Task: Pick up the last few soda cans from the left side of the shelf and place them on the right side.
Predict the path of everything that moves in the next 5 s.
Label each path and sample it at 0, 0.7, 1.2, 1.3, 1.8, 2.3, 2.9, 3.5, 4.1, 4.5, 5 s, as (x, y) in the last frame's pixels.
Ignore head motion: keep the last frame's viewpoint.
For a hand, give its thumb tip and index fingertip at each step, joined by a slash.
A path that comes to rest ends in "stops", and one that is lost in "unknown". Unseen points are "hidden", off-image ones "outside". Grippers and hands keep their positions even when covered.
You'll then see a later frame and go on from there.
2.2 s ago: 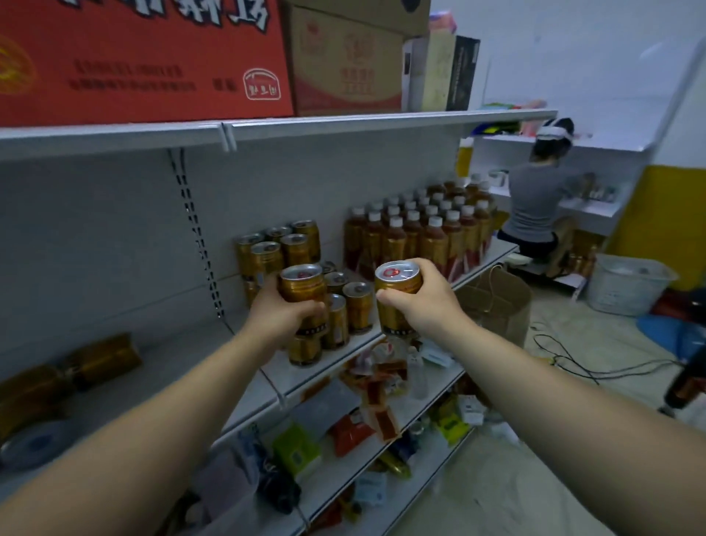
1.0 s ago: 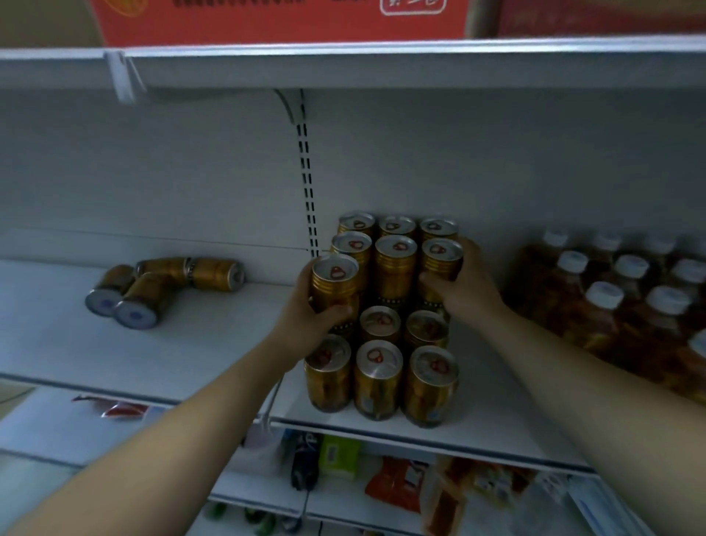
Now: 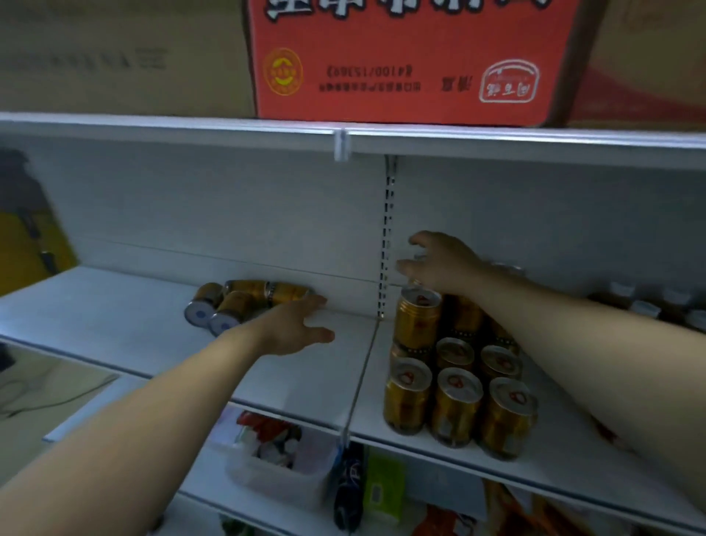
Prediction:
gold soda can: (204, 304) (204, 304) (209, 306) (211, 307) (156, 317) (201, 324) (433, 436) (457, 311) (465, 322) stops
gold soda can: (233, 313) (233, 313) (232, 317) (232, 317) (216, 322) (265, 337) (608, 529) (535, 353) (512, 332) (510, 326) (510, 326)
left hand: (335, 330)/(324, 294) (173, 332)/(171, 311) (216, 291)/(205, 294) (213, 299)/(206, 290) (156, 329)/(163, 291) (205, 331)/(208, 296) (462, 467)/(429, 372) (476, 335)/(474, 281) (474, 346)/(461, 272) (467, 324)/(443, 270) (277, 353)/(266, 311)
right hand: (392, 260)/(408, 234) (214, 305)/(240, 292) (214, 304)/(237, 317) (215, 304)/(236, 318) (196, 330)/(246, 292) (241, 331)/(295, 305) (554, 493)/(675, 454) (508, 339)/(556, 317) (489, 342)/(507, 301) (480, 317)/(501, 281) (314, 282)/(339, 249)

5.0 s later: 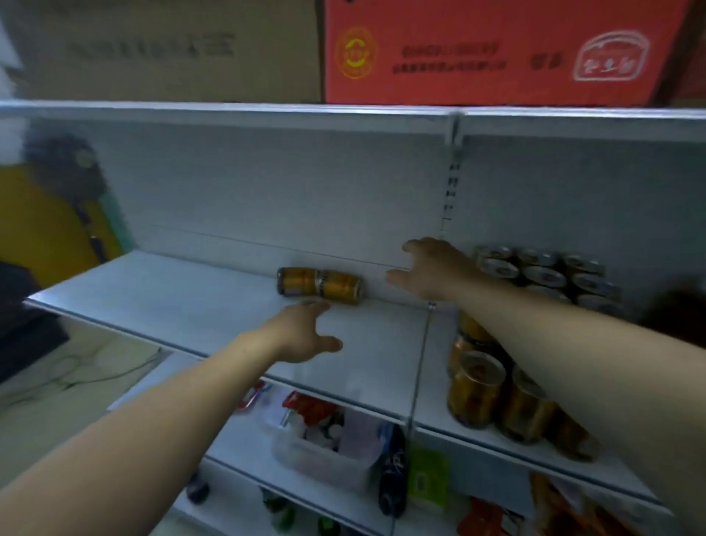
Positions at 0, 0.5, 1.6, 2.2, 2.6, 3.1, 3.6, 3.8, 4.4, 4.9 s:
gold soda can: (299, 282) (299, 282) (258, 303) (289, 326) (511, 467) (605, 480) (486, 336) (484, 336) (493, 342) (493, 343)
gold soda can: (341, 287) (335, 284) (339, 323) (392, 382) outside outside (576, 365) (557, 354) (543, 354) (548, 354)
left hand: (343, 341)/(327, 299) (275, 331)/(273, 298) (258, 316)/(258, 293) (294, 338)/(292, 312) (537, 505)/(516, 423) (645, 525)/(593, 431) (504, 357)/(478, 310) (503, 359)/(480, 315) (507, 374)/(483, 329) (497, 322)/(470, 301)
right hand: (381, 272)/(403, 238) (309, 284)/(335, 267) (300, 326)/(332, 310) (333, 365)/(392, 347) outside outside (546, 364)/(618, 307) (528, 357)/(587, 297) (532, 367)/(553, 304) (551, 317)/(562, 282)

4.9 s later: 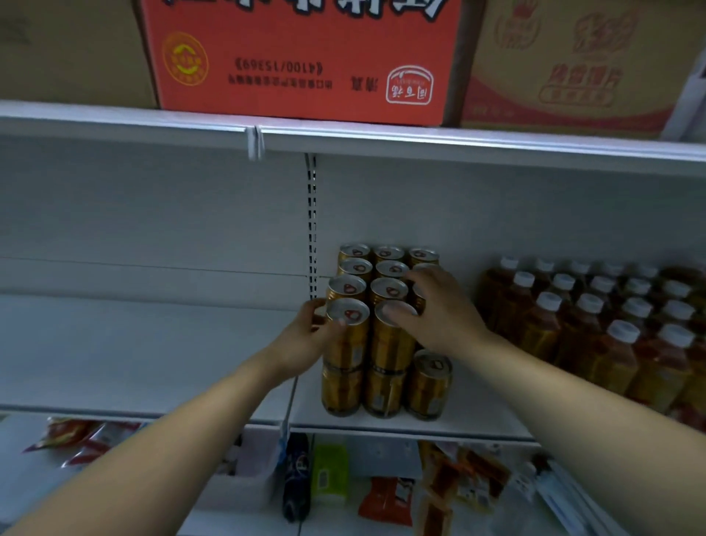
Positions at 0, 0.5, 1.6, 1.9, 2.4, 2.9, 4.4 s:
left hand: (346, 314)/(330, 298) (333, 253)/(344, 266) (342, 247)/(360, 256) (317, 285)/(333, 288) (320, 332)/(347, 334) (324, 310)/(342, 307) (557, 341)/(527, 296)
right hand: (384, 304)/(398, 272) (404, 257)/(421, 251) (417, 253)/(417, 255) (430, 259)/(431, 265) (428, 309)/(440, 292) (428, 302)/(441, 288) (593, 295)/(584, 269)

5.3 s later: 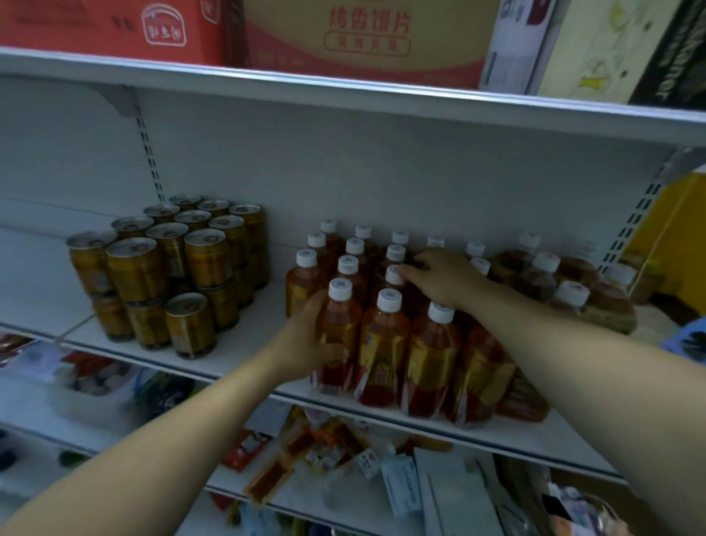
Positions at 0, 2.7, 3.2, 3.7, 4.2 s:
right hand: (394, 263)/(415, 281) (568, 261)/(581, 234) (580, 269)/(582, 248) (553, 259)/(540, 239) (461, 254)/(484, 241)

